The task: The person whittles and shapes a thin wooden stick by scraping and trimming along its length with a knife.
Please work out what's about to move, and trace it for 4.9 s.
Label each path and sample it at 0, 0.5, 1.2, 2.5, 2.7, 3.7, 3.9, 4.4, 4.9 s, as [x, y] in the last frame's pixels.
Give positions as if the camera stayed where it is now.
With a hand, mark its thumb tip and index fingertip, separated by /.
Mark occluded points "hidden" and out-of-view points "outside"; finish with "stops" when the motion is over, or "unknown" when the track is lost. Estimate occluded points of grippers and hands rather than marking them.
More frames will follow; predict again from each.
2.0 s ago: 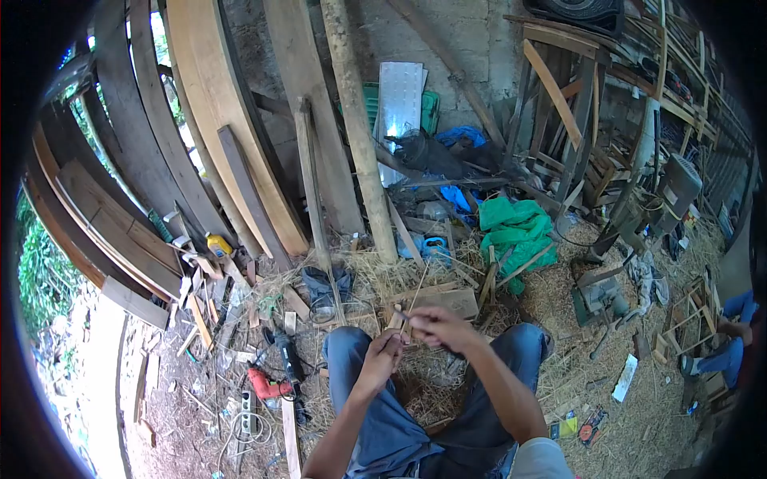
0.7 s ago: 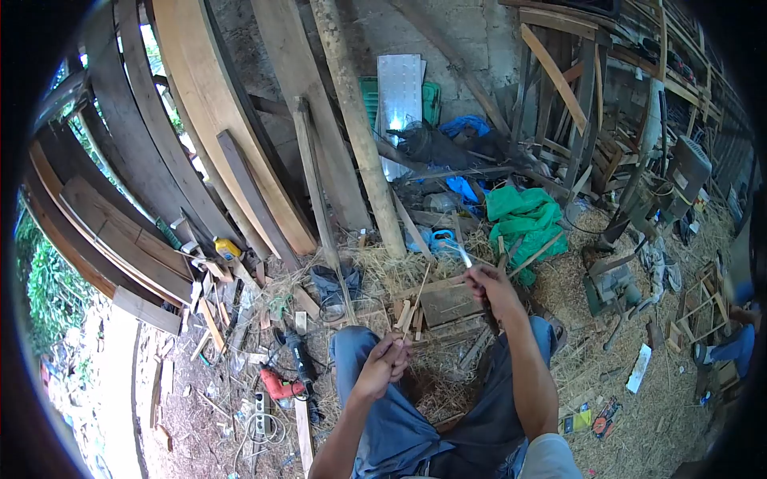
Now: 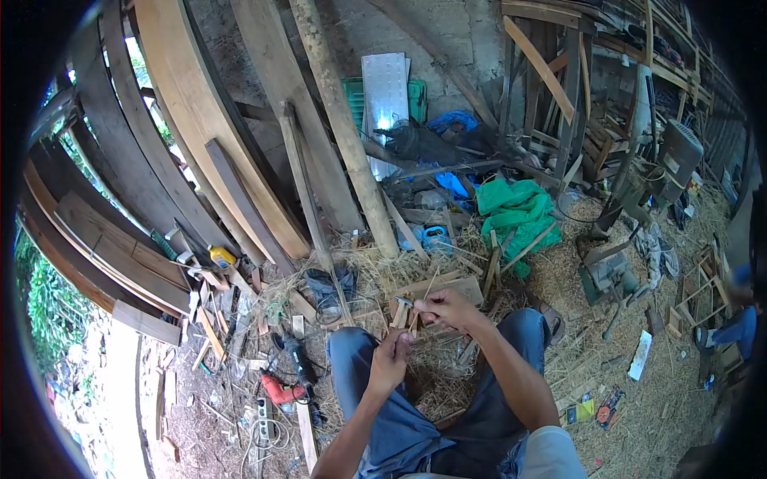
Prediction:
thin wooden stick: [422, 304] [399, 307] [401, 305] [421, 287] [421, 292] [420, 291] [407, 284] [410, 265] [424, 273]
knife with dark handle: [417, 307] [472, 258] [435, 289] [427, 308] [433, 299] [444, 290] [445, 289] [459, 301] [433, 269]
left hand: [406, 335]/[411, 337] [386, 347]/[395, 351] [368, 308]/[378, 303] [418, 316]/[423, 316] [419, 319]/[426, 322] [408, 319]/[416, 327] [398, 311]/[406, 315] [404, 286]/[411, 288] [411, 270]/[417, 272]
right hand: [416, 306]/[417, 315] [470, 257]/[468, 270] [429, 296]/[427, 299] [432, 306]/[433, 298] [440, 295]/[443, 290] [440, 295]/[444, 295] [440, 295]/[448, 290] [464, 305]/[466, 301] [437, 275]/[441, 266]

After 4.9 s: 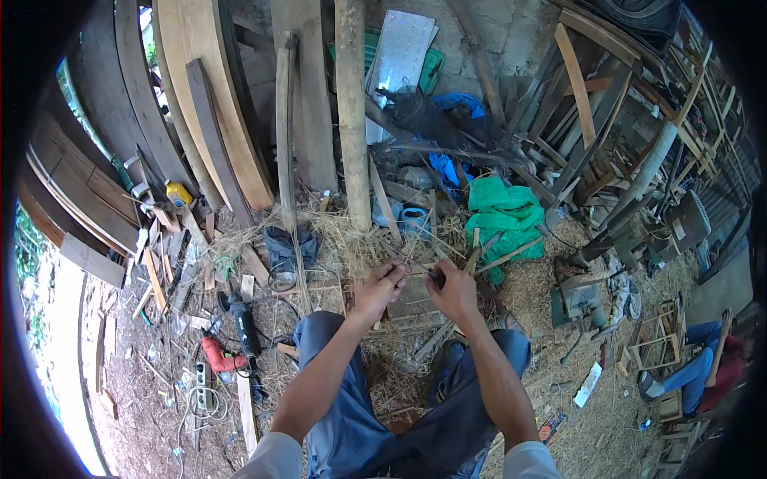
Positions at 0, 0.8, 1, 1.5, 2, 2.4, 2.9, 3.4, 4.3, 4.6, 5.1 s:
thin wooden stick: [416, 274] [429, 265] [439, 285] [440, 285] [421, 293] [415, 295] [437, 286] [449, 276] [429, 294] [436, 284] [443, 282]
knife with dark handle: [427, 271] [431, 279] [464, 261] [437, 289] [480, 249] [450, 268] [452, 284] [498, 267] [479, 272] [440, 290] [430, 302]
left hand: [402, 267]/[408, 271] [416, 298]/[420, 305] [423, 314]/[427, 321] [427, 318]/[428, 327] [395, 324]/[399, 330] [407, 302]/[405, 295] [429, 285]/[425, 281] [429, 274]/[434, 271] [406, 332]/[408, 330] [419, 322]/[419, 323] [418, 322]/[417, 319]
right hand: [431, 279]/[437, 269] [443, 279]/[444, 280] [467, 271]/[468, 271] [451, 289]/[453, 287] [464, 260]/[460, 269] [424, 289]/[425, 290] [443, 280]/[445, 276] [472, 270]/[467, 280] [464, 271]/[460, 270] [439, 299]/[444, 293] [437, 304]/[444, 302]

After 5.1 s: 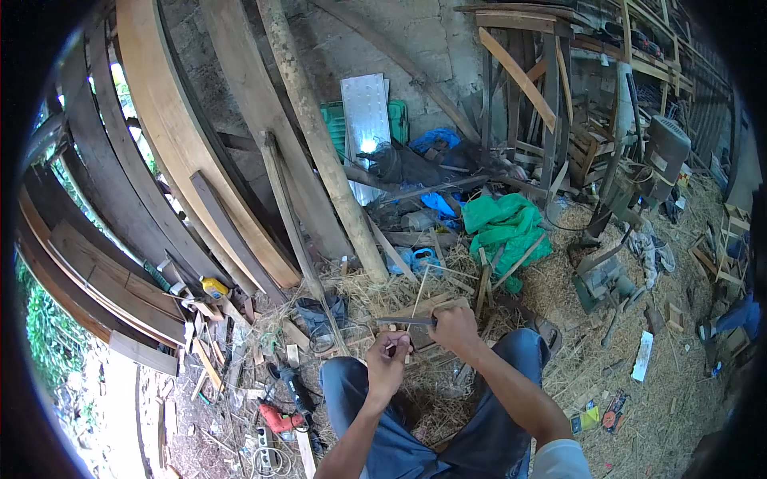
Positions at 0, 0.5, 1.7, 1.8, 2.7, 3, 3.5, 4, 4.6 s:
thin wooden stick: [418, 299] [403, 316] [405, 329] [405, 323] [383, 341] [391, 346] [380, 345] [380, 347] [400, 354]
knife with dark handle: [424, 321] [457, 288] [442, 304] [425, 337] [392, 341] [377, 357] [420, 321] [392, 341] [451, 294]
left hand: [406, 336]/[406, 335] [391, 351]/[394, 351] [399, 363]/[402, 362] [399, 360]/[403, 360] [377, 358]/[380, 356] [382, 366]/[384, 364] [368, 377]/[368, 375] [365, 378]/[365, 372] [379, 386]/[386, 385]
right hand: [431, 321]/[438, 318] [462, 288]/[470, 291] [441, 314]/[447, 312] [428, 334]/[434, 330] [396, 344]/[394, 338] [386, 359]/[384, 355] [425, 324]/[418, 324] [395, 350]/[395, 353] [451, 301]/[455, 307]

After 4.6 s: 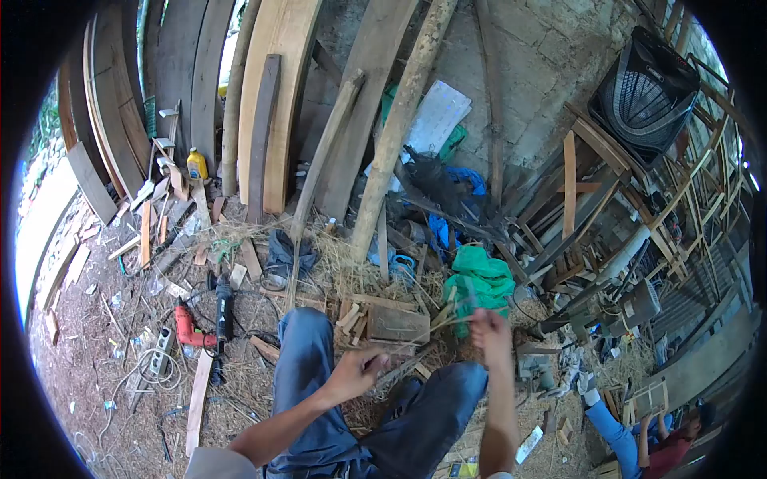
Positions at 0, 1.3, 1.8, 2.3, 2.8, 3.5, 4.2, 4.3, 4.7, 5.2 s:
knife with dark handle: [475, 310] [480, 311] [457, 313] [464, 310] [408, 338] [392, 345] [414, 337] [402, 343] [412, 336] [409, 336]
right hand: [474, 315]/[470, 321] [481, 315]/[478, 323] [458, 317]/[452, 327] [468, 311]/[464, 320] [424, 335]/[422, 346] [406, 346]/[404, 355] [419, 345]/[415, 353] [413, 346]/[409, 351] [410, 345]/[408, 353] [417, 336]/[413, 343]

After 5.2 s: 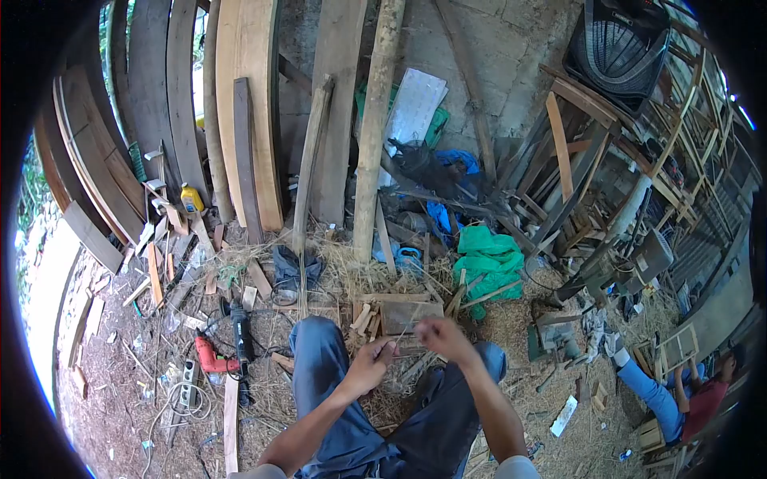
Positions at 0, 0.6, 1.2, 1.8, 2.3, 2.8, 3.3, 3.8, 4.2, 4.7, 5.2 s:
thin wooden stick: [411, 320] [413, 324] [412, 317] [412, 297] [406, 277] [416, 282] [419, 286] [420, 302] [423, 289] [407, 275] [422, 299]
knife with dark handle: [415, 328] [422, 319] [445, 290] [439, 272] [424, 287] [422, 302] [412, 315] [417, 330] [431, 311] [432, 283] [459, 273]
left hand: [393, 342]/[395, 355] [389, 350]/[389, 358] [392, 344]/[395, 355] [412, 292]/[413, 289] [395, 256]/[395, 257] [414, 274]/[412, 271] [411, 282]/[411, 278] [415, 288]/[415, 283] [411, 278]/[410, 275] [379, 252]/[382, 251] [393, 319]/[397, 311]
right hand: [423, 326]/[420, 334] [427, 319]/[430, 331] [435, 294]/[429, 295] [428, 277]/[425, 279] [420, 293]/[420, 293] [423, 307]/[423, 313] [412, 318]/[414, 321] [421, 339]/[422, 344] [429, 313]/[429, 320] [429, 295]/[429, 296] [450, 280]/[446, 291]

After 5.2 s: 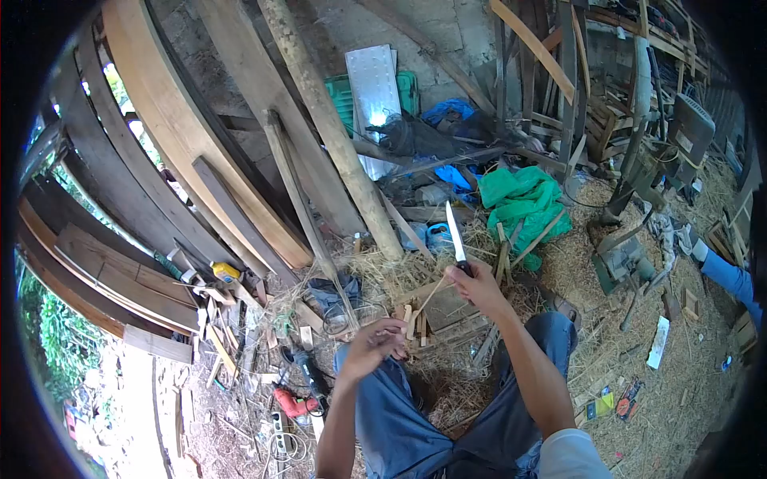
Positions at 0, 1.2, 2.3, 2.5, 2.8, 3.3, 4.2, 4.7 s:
thin wooden stick: [425, 303] [429, 289] [426, 291] [427, 295] [400, 296] [394, 297] [392, 296] [399, 295]
knife with dark handle: [460, 254] [413, 313] [413, 315] [417, 309] [423, 305] [434, 304] [437, 317] [417, 311]
left hand: [398, 338]/[400, 327] [412, 326]/[417, 327] [406, 335]/[413, 339] [411, 338]/[418, 343] [392, 327]/[400, 331] [387, 322]/[395, 326] [391, 320]/[398, 317] [396, 321]/[399, 306]
right hand: [451, 268]/[454, 280] [420, 317]/[420, 323] [418, 321]/[420, 327] [422, 312]/[424, 320] [425, 308]/[423, 315] [437, 295]/[421, 302] [431, 297]/[422, 300] [423, 320]/[414, 305]

